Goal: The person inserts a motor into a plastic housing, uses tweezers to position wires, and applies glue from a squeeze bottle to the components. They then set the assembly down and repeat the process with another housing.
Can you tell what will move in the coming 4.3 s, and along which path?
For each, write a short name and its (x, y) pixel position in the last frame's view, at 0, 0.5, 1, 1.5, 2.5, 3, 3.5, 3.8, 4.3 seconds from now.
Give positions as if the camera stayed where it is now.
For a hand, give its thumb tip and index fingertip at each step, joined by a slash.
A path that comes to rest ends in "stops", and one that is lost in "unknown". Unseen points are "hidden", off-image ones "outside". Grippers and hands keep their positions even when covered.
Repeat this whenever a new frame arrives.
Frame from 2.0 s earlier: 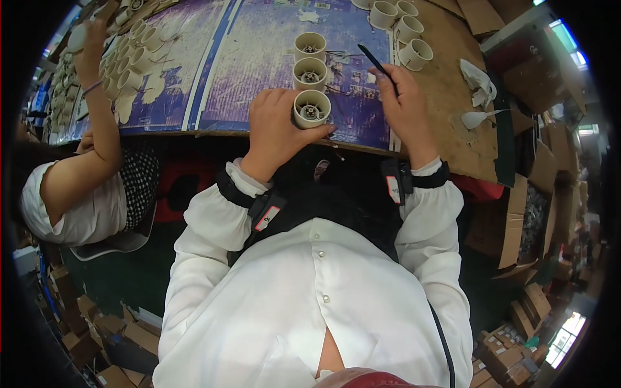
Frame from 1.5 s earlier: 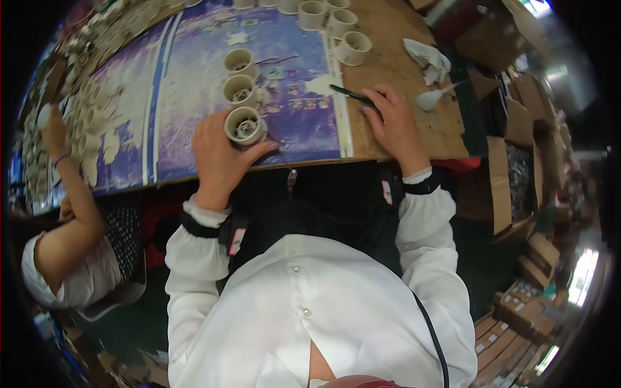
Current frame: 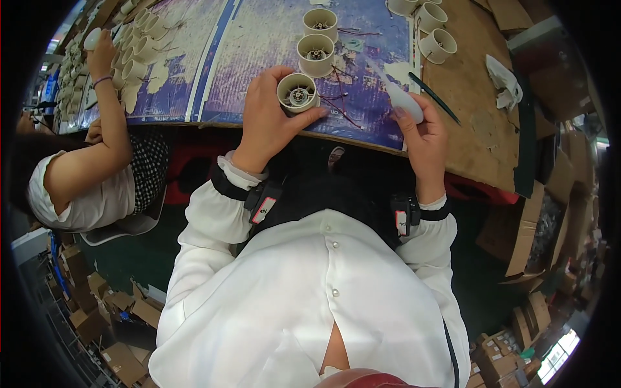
cream plastic motor housing with wires: (298, 94) (287, 76) (286, 77) (285, 77) (298, 85) stops
small white glue squeeze bottle: (404, 102) (422, 99) (406, 92) (403, 94) (413, 105) (417, 101) (418, 99) stops
left hand: (321, 110)/(292, 70) (309, 99)/(286, 57) unknown
right hand: (399, 110)/(402, 95) (426, 99)/(418, 90) (411, 89)/(405, 89) (404, 93)/(403, 85) (408, 108)/(415, 93) (409, 108)/(420, 91) (410, 105)/(418, 86) stops

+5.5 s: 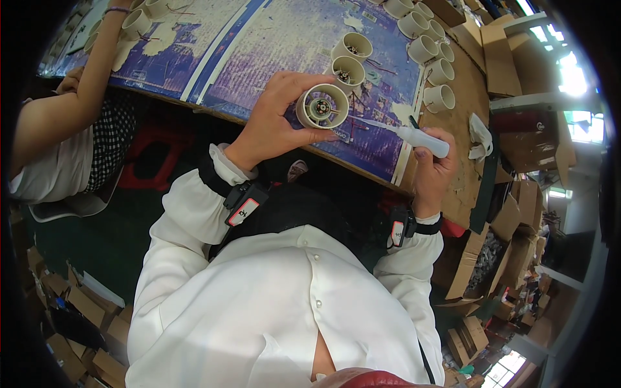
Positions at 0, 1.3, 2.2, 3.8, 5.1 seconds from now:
cream plastic motor housing with wires: (323, 107) (324, 107) (250, 58) stops
cream plastic motor housing with wires: (347, 72) (347, 72) (347, 72) (336, 88) (343, 100)
small white glue squeeze bottle: (425, 142) (427, 142) (451, 141) (429, 152) (429, 159)
left hand: (327, 136)/(330, 83) (326, 135)/(332, 84) (271, 74)/(257, 27) (346, 107)/(333, 63) (351, 130)/(339, 77)
right hand: (415, 146)/(423, 132) (415, 144)/(426, 132) (463, 151)/(448, 145) (430, 152)/(427, 139) (424, 161)/(434, 148)

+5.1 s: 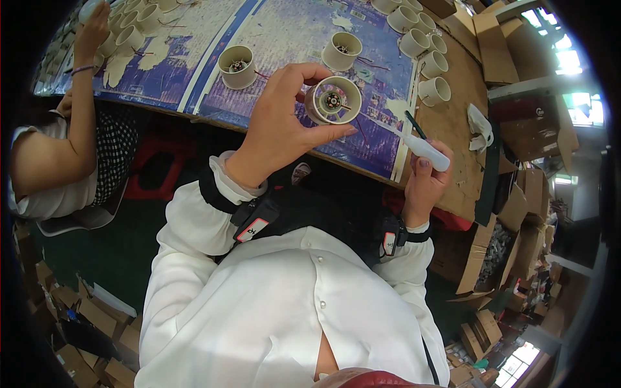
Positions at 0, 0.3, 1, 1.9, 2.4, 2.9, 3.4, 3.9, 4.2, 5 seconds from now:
cream plastic motor housing with wires: (334, 101) (333, 101) hidden (331, 101) (331, 101) (294, 89) (285, 84) (276, 80) stops
cream plastic motor housing with wires: (342, 51) (342, 51) (342, 51) (342, 51) (342, 51) (342, 51) (342, 51) (353, 73) (349, 91) (335, 94)
small white glue squeeze bottle: (427, 153) (428, 154) (428, 157) (428, 157) (439, 152) (447, 148) (445, 143) (444, 148) (441, 150) (430, 157)

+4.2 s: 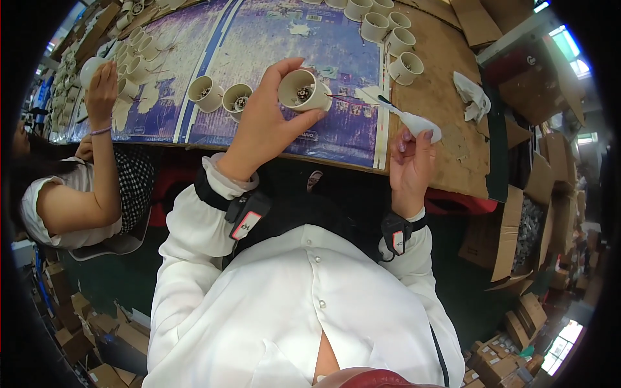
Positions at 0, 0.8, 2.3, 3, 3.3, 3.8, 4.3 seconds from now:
cream plastic motor housing with wires: (303, 92) (287, 99) (305, 102) (306, 109) (306, 111) stops
small white glue squeeze bottle: (420, 126) (406, 135) (408, 135) (411, 144) (413, 145) (412, 145) (408, 150)
left hand: (319, 113)/(304, 64) (303, 122)/(284, 68) (318, 127)/(304, 75) (317, 131)/(306, 83) unknown
right hand: (430, 130)/(414, 124) (410, 138)/(406, 124) (411, 138)/(409, 125) (404, 150)/(417, 135) (403, 153)/(417, 136) (402, 150)/(415, 136) (397, 155)/(411, 140)

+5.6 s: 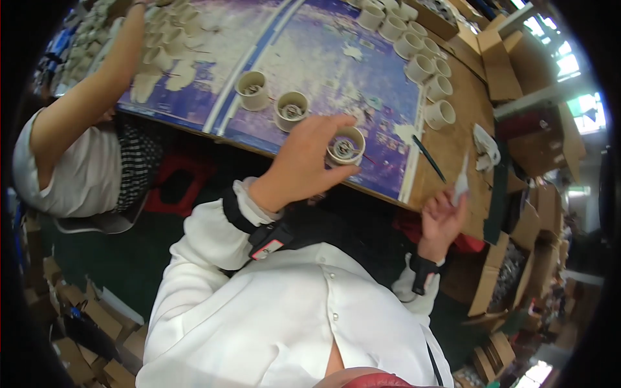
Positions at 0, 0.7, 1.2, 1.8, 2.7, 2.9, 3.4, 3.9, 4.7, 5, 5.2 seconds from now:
cream plastic motor housing with wires: (292, 110) (292, 110) (292, 110) (292, 110) (292, 110) (292, 99) (296, 75) (285, 43) (282, 39) (277, 37) (277, 37)
cream plastic motor housing with wires: (345, 146) (266, 133) (262, 123) (272, 126) (266, 122) (260, 116) (234, 114) (237, 115) (253, 92) (248, 88) (248, 88)
small white glue squeeze bottle: (461, 185) (481, 188) (477, 178) stops
left hand: (348, 168)/(352, 124) (276, 147)/(267, 107) (269, 136)/(243, 108) (278, 147)/(237, 117) (279, 146)/(242, 82) (281, 127)/(240, 79) (249, 124)/(226, 87) (247, 133)/(230, 93) (264, 109)/(249, 75) (242, 95)/(213, 71) (287, 104)/(281, 87)
right hand: (463, 194)/(456, 187) (479, 194)/(477, 181) (470, 181)/(475, 175) (466, 182)/(478, 178) (310, 132)/(324, 84) (307, 116)/(310, 73) (301, 81)/(304, 51) (291, 50)/(288, 29) (290, 43)/(291, 24) (341, 72)/(339, 49) (381, 152)/(383, 138)

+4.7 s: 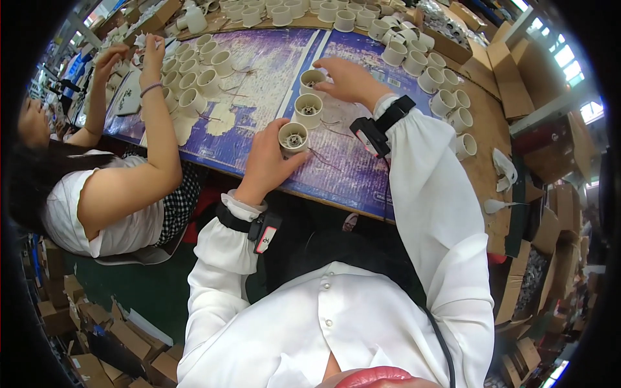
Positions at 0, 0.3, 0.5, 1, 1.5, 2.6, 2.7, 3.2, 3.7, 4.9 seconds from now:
bunch of cream plastic housings: hidden (322, 11) (322, 11) (322, 11) (322, 11) (322, 11) (322, 11) (322, 11) (313, 21) (350, 52)
left hand: (304, 155)/(287, 122) (286, 146)/(255, 123) (333, 159)/(327, 143) (371, 166)/(372, 153) (370, 174)/(374, 160) (416, 3)/outside outside (238, 0)/(221, 3) (283, 6)/(271, 6) (328, 30)/(319, 19)
right hand: (320, 86)/(318, 64) (378, 124)/(375, 103) (413, 192)/(415, 179) (435, 194)/(438, 183) (451, 137)/(461, 130) (453, 220)/(456, 213) (455, 224)/(457, 220) (456, 230)/(458, 229) (451, 232)/(457, 229) (451, 225)/(454, 222)

